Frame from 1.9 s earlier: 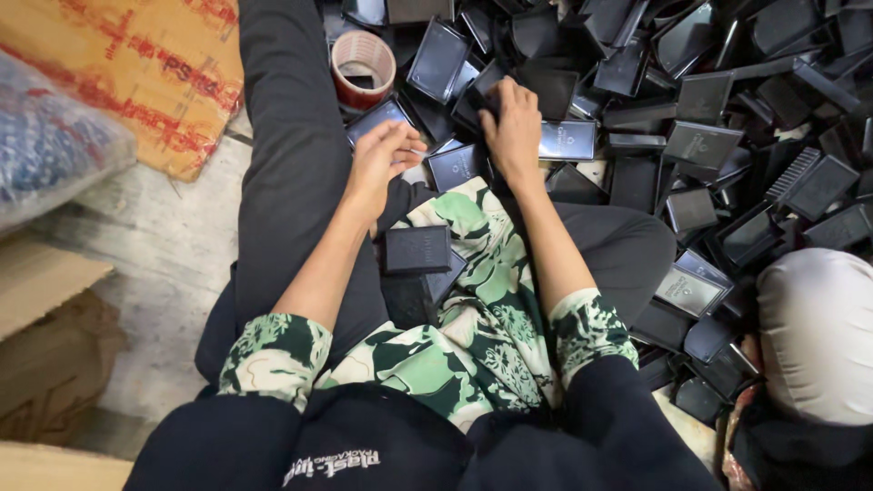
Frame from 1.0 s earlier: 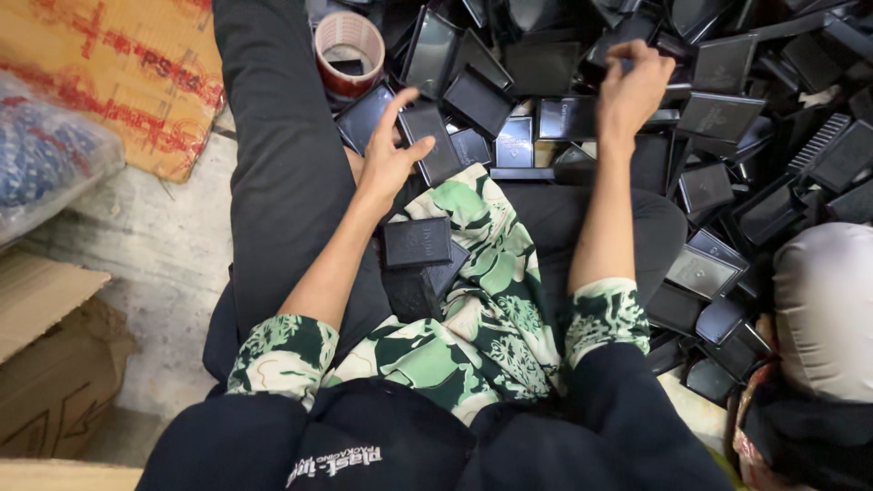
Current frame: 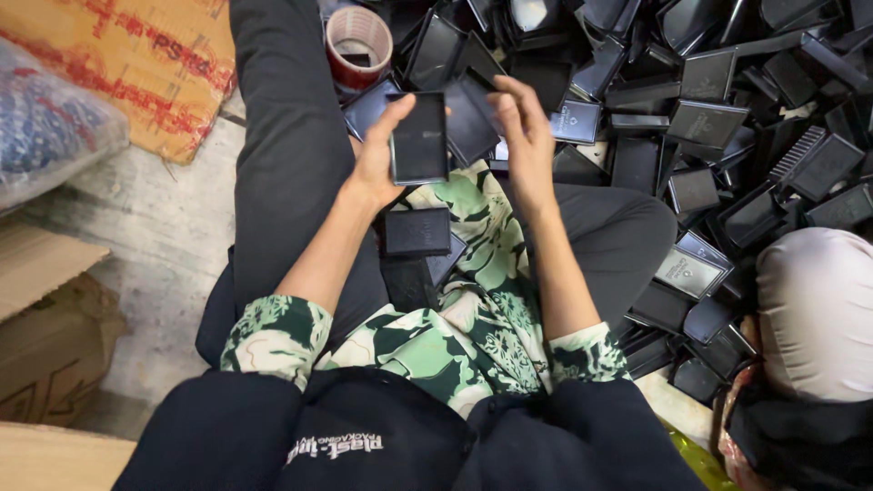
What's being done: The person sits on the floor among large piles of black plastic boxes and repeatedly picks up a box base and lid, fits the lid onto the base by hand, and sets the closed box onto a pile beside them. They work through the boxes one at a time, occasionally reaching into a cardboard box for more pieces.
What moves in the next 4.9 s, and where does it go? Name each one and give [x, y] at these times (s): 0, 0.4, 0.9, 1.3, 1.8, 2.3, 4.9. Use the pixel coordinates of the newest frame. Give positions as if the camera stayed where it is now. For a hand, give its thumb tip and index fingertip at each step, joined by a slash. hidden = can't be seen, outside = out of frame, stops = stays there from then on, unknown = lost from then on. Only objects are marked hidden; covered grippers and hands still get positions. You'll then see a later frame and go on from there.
closed black plastic box: [416, 230] [416, 230] [416, 230] [416, 230] [416, 230] [416, 230] [344, 113]
closed black plastic box: [408, 281] [408, 281] [408, 281] [408, 281] [408, 281] [408, 281] [478, 208]
black plastic box base: [417, 138] [411, 123] [417, 137] [414, 135] [412, 139] [442, 108] hidden
black plastic box lid: [472, 119] [459, 114] [449, 123] [421, 131] [413, 135] [440, 102] hidden
left hand: [408, 100]/[440, 113] [392, 92]/[418, 87] [378, 83]/[420, 73] [373, 85]/[417, 87] [381, 90]/[418, 99] [397, 86]/[419, 75] [327, 64]/[315, 46]
right hand: [499, 103]/[490, 86] [478, 114]/[470, 85] [446, 124]/[462, 87] [427, 134]/[440, 86] [414, 143]/[426, 98] [471, 115]/[455, 100] [485, 197]/[483, 177]

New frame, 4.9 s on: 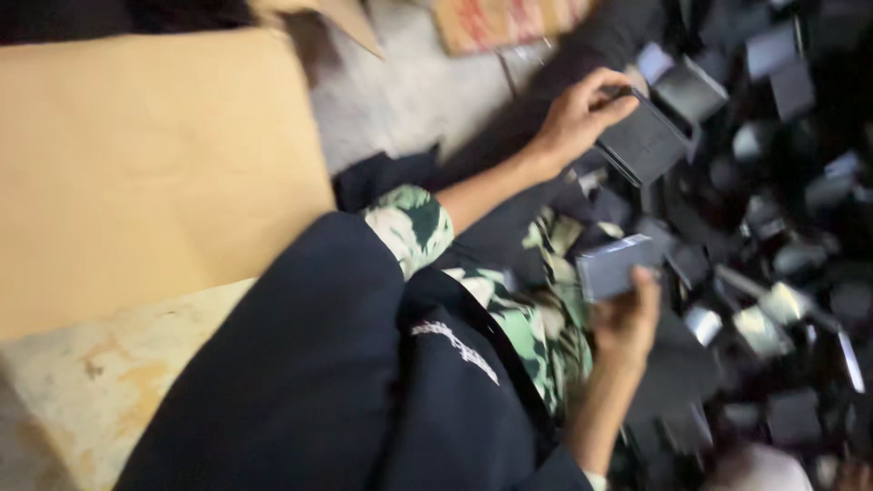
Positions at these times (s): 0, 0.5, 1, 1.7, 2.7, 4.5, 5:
left hand: [635, 101]/[633, 85] outside [418, 46]/[419, 39] [532, 171]/[532, 168] [585, 185]/[587, 183] [591, 223]/[589, 225] [600, 229]/[596, 230]
right hand: [638, 265]/[638, 251] [361, 34]/outside [545, 284]/[536, 246] [578, 62]/[561, 6] [564, 154]/[574, 128] unknown

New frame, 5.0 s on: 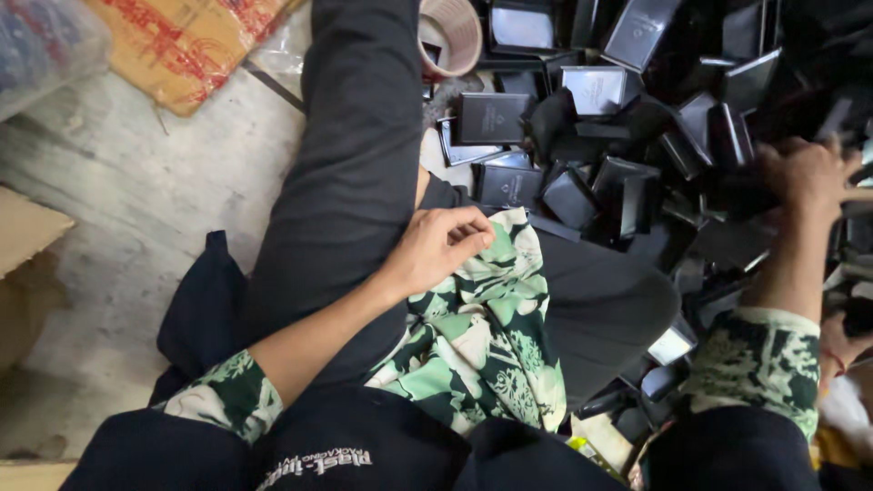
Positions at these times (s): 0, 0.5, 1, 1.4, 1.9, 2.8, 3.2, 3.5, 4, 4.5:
black plastic box base: hidden hidden hidden [533, 202] [469, 223] [476, 230] [475, 225] [469, 221] [463, 212] [472, 203]
black plastic box lid: hidden hidden [525, 127] [525, 127] [505, 119] [463, 215] [462, 210] [459, 207] [456, 202] [470, 196]
left hand: [491, 237]/[489, 233] [492, 242]/[490, 242] [487, 243]/[487, 239] [491, 214]/[463, 149] [447, 169]/[463, 152] [436, 165]/[454, 171] [431, 159]/[452, 165] [428, 160]/[449, 162] [411, 150]/[439, 149] [423, 139]/[453, 154]

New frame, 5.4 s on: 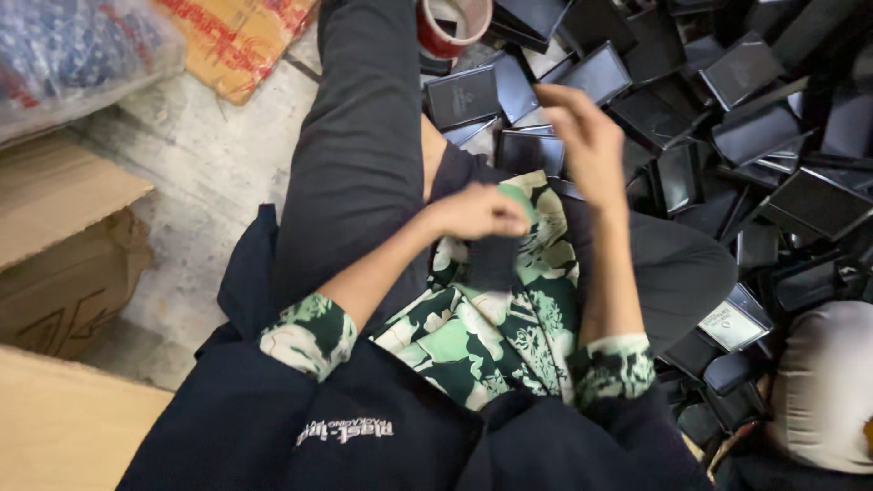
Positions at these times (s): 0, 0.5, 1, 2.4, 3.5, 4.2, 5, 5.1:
black plastic box base: [491, 259] [477, 240] stops
black plastic box lid: [491, 259] [477, 241] stops
black plastic box lid with logo: [462, 97] [479, 96] [461, 115] stops
black plastic box base: hidden hidden hidden [570, 76] [515, 92] [480, 253] [466, 267] [466, 267]
black plastic box lid: hidden hidden hidden [680, 65] [520, 92] [478, 253] [467, 267] [467, 267]
left hand: [518, 226]/[520, 218] [511, 234]/[509, 224] [519, 248]/[518, 232] [541, 50]/[536, 1] [467, 34]/[492, 46] [505, 218]/[509, 207] [544, 165]/[538, 119] [542, 129]/[517, 59]
right hand: [550, 117]/[538, 93] [471, 132]/[488, 54] unknown

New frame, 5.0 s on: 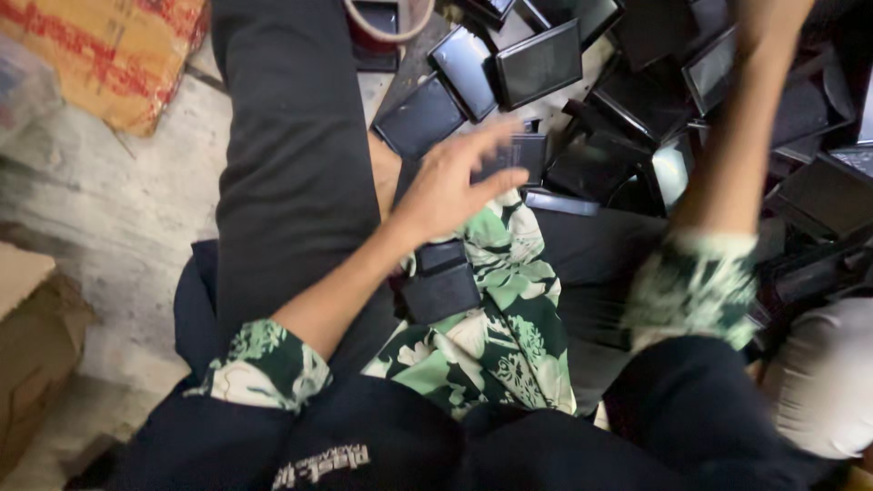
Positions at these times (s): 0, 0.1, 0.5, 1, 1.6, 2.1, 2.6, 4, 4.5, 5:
black plastic box base: hidden [645, 59] [451, 106] [478, 108] [482, 138] [510, 149] [470, 289] [483, 297] stops
black plastic box lid: [539, 63] [539, 63] [524, 60] [519, 96] [483, 109] [506, 121] [467, 282] [483, 297] stops
black plastic box base: hidden hidden hidden hidden hidden hidden hidden [461, 162] [464, 161] [440, 145]
black plastic box lid: hidden hidden hidden [562, 56] [562, 56] [562, 56] [562, 56] [494, 87] [497, 101] [451, 136]
left hand: [519, 180]/[509, 121] [512, 145]/[476, 57] [419, 60]/[448, 58] [465, 80]/[449, 12] [472, 99]/[449, 31] [467, 89]/[466, 60] [502, 236]/[507, 223] [468, 85]/[481, 78] [411, 53]/[489, 79] [404, 58]/[439, 59]

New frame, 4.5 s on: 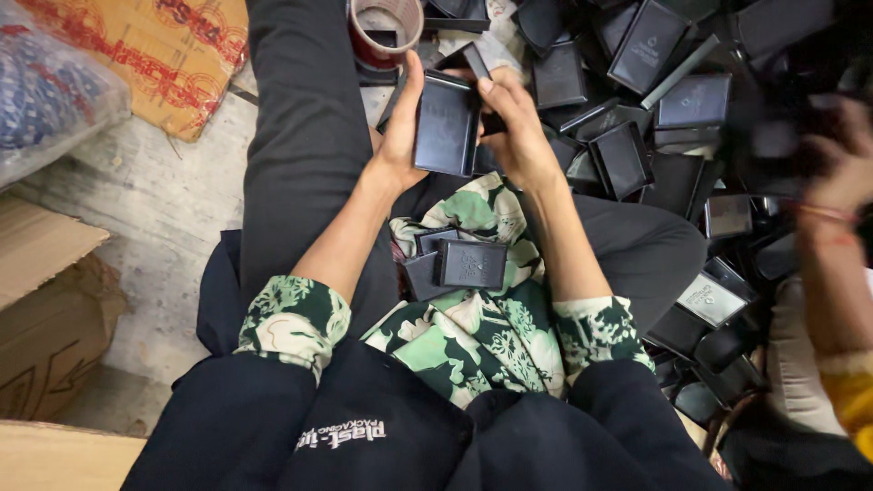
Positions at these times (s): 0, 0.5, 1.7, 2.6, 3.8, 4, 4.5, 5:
black plastic box base: [446, 124] [427, 115] [464, 260] [456, 292] stops
black plastic box lid: [471, 79] [436, 108] [464, 260] [456, 292] stops
black plastic box base: hidden hidden [415, 121] [454, 113] [473, 117] [458, 122] [451, 104] [470, 118]
left hand: [405, 56]/[468, 78] [400, 66]/[429, 71] [483, 226]/[486, 219] [452, 121]/[442, 88] [475, 118]/[484, 113] [463, 123]/[472, 119] [453, 107]/[467, 84] [478, 124]/[471, 73]
right hand: [487, 80]/[478, 85] [429, 119]/[443, 76] [501, 110]/[489, 98] [528, 75]/[534, 59] [506, 117]/[504, 102] [497, 114]/[494, 100] [508, 113]/[503, 85] [484, 121]/[493, 76]

